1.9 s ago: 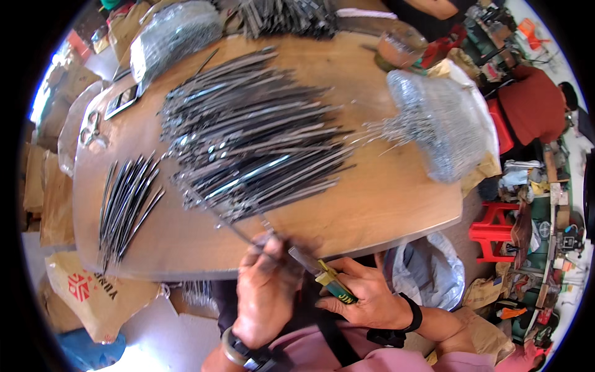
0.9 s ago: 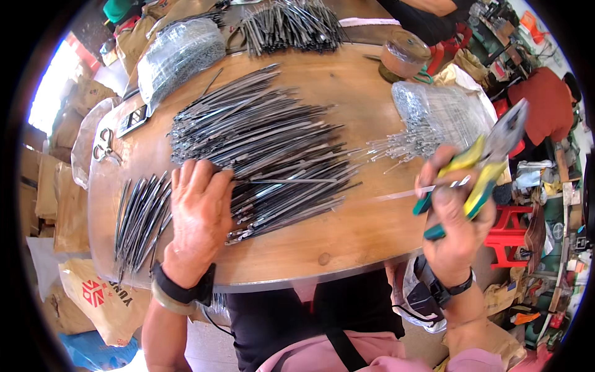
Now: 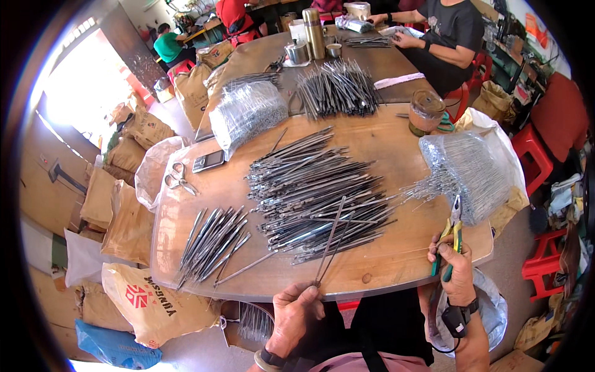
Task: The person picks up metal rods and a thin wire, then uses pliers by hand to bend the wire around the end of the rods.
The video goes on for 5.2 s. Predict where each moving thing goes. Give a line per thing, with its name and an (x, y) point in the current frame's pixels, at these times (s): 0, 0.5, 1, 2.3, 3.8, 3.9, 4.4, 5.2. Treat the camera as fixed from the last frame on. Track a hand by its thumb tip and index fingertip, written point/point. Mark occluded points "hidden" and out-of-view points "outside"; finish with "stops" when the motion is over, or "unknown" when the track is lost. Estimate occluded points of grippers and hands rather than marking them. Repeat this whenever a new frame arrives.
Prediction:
yellow and green pliers: (454, 228) (450, 231) (449, 232) (459, 224) (370, 291) (370, 290) (353, 307) (362, 319)
hinged metal rod: (331, 242) (330, 238) (328, 238) (282, 249) (333, 275) (337, 272) (359, 285) (339, 303)
thin silver wire: hidden hidden hidden (401, 277) (363, 311) (364, 311) (345, 328) hidden
left hand: (314, 290)/(317, 286) (315, 287)/(318, 283) (314, 287)/(318, 283) (307, 291)/(314, 287) (349, 325)/(349, 326) (349, 328)/(353, 325) (354, 324)/(359, 319) (330, 314)/(334, 314)
right hand: (442, 246)/(439, 245) (437, 250)/(435, 248) (436, 250)/(434, 248) (450, 248)/(446, 243) (395, 299)/(390, 291) (393, 299)/(388, 292) (381, 312)/(377, 305) (375, 338)/(375, 320)

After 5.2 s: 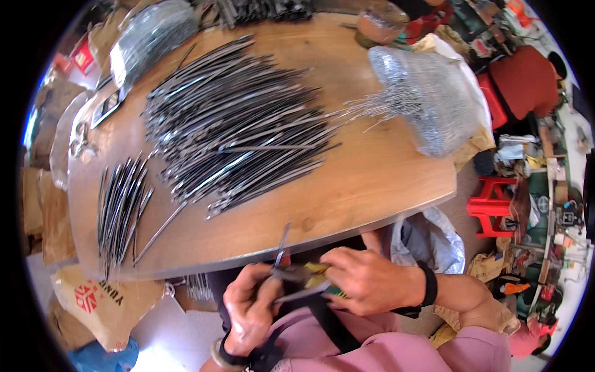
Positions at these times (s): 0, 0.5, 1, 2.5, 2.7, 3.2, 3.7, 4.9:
yellow and green pliers: (314, 276) (271, 258) (346, 131) (431, 197) (427, 194) (359, 232) (319, 255) (304, 252)
hinged metal rod: (281, 256) (231, 232) (139, 216) (169, 217) stops
hinged metal rod: hidden hidden hidden (246, 233) (239, 235) (270, 233) (254, 246) (285, 257)
thin silver wire: hidden hidden hidden (364, 274) (355, 271) (333, 265) (317, 283) hidden
left hand: (273, 278)/(278, 277) (234, 256)/(233, 261) (134, 237)/(130, 227) (299, 282)/(303, 265) (298, 281)/(301, 270) (307, 295)/(312, 288) (296, 293)/(302, 270) (262, 260)/(267, 259)
right hand: (334, 299)/(330, 276) (297, 283)/(297, 260) (376, 149)/(379, 139) (425, 229)/(420, 226) (434, 229)/(427, 223) (370, 250)/(368, 235) (360, 263)/(354, 253) (320, 283)/(321, 249)

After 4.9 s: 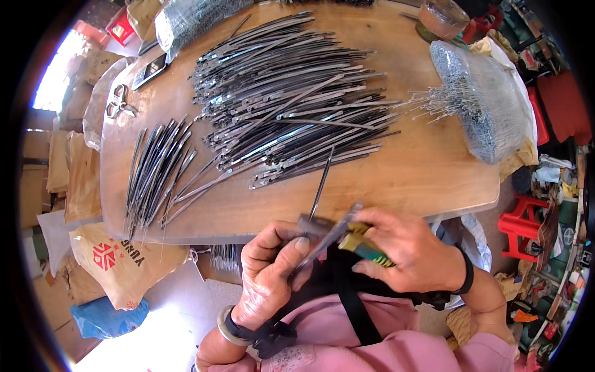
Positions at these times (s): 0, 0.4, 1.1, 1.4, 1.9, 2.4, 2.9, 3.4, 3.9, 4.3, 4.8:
yellow and green pliers: (346, 237) (352, 252) (405, 125) (382, 107) (551, 125) (497, 175) (483, 184) (484, 184) (361, 227) (363, 239) (406, 244)
hinged metal rod: (325, 240) (326, 248) (195, 228) (219, 190) hidden hidden hidden hidden hidden hidden hidden
hinged metal rod: hidden hidden hidden hidden (289, 115) (237, 127) (290, 196) (286, 201) (324, 206) (332, 260) (325, 239)
thin silver wire: hidden hidden hidden hidden (505, 121) (423, 191) (399, 295) (386, 243) (356, 257) (351, 268) hidden
left hand: (304, 241)/(308, 240) (301, 250)/(307, 248) (178, 242)/(181, 239) (187, 227)/(175, 203) (274, 122)/(279, 111) (224, 210)/(226, 195) (326, 276)/(336, 254) (331, 268)/(333, 263) (335, 285)/(338, 280) (332, 263)/(349, 254) (335, 249)/(342, 253)
right hand: (357, 272)/(364, 237) (362, 282)/(360, 252) (413, 162)/(411, 138) (418, 120)/(419, 115) (497, 124)/(508, 114) (479, 190)/(478, 185) (480, 220)/(474, 213) (449, 224)/(450, 211) (394, 245)/(387, 230) (399, 256)/(390, 237) (399, 265)/(404, 245)

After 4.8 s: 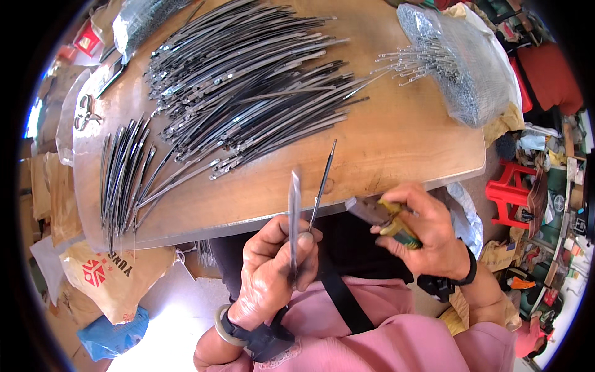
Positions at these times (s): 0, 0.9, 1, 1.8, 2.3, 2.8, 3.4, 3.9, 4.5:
yellow and green pliers: (389, 220) (389, 146) (390, 117) (390, 121) (458, 59) (433, 16) (479, 134) (484, 150) (405, 175)
hinged metal rod: (295, 223) (154, 185) (146, 168) (158, 175) hidden hidden hidden hidden hidden
hinged metal rod: hidden hidden hidden hidden hidden (218, 114) (258, 168) (270, 174) (325, 164)
thin silver wire: hidden hidden hidden hidden hidden hidden (393, 160) (381, 223) (351, 228)
left hand: (307, 233)/(316, 237) (144, 213)/(144, 204) (137, 212)/(123, 192) (138, 206)/(129, 191) (149, 187)/(135, 165) (180, 131)/(183, 122) (254, 260)/(250, 201) (316, 253)/(311, 241) (319, 252)/(318, 241)
right hand: (383, 243)/(387, 221) (372, 183)/(376, 178) (388, 143)/(382, 153) (384, 157)/(384, 163) (438, 93)/(437, 83) (436, 46)/(446, 32) (449, 161)/(449, 153) (460, 194)/(452, 179) (370, 222)/(373, 211)

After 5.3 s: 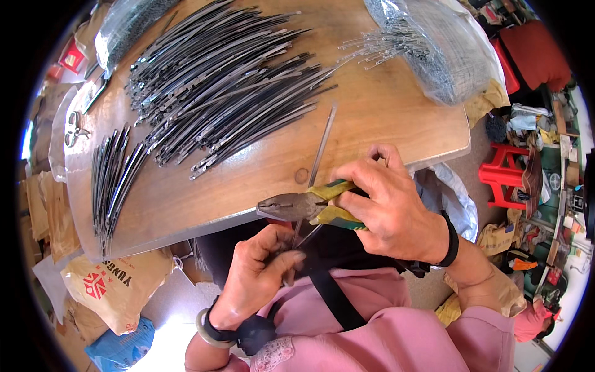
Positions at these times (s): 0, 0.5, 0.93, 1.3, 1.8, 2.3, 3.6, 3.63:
yellow and green pliers: (318, 205) (305, 234) (338, 226) (315, 238) (371, 115) (355, 128) stops
hinged metal rod: (314, 172) (302, 190) (323, 244) (299, 260) (154, 189) stops
hinged metal rod: hidden hidden hidden hidden hidden (219, 160) (399, 237) (407, 242)
thin silver wire: (311, 234) (296, 264) hidden hidden hidden hidden hidden hidden
left hand: (297, 257)/(301, 243) (307, 252)/(318, 245) (280, 232)/(284, 231) (269, 241)/(272, 239) (120, 221)/(110, 208) (176, 205)/(174, 199) (346, 249)/(350, 240) (361, 258)/(367, 247)
right hand: (361, 221)/(349, 203) (346, 234)/(336, 224) (343, 267)/(341, 232) (336, 265)/(337, 238) (372, 151)/(379, 122) (364, 184)/(368, 161) (441, 223)/(495, 162) (427, 247)/(476, 193)

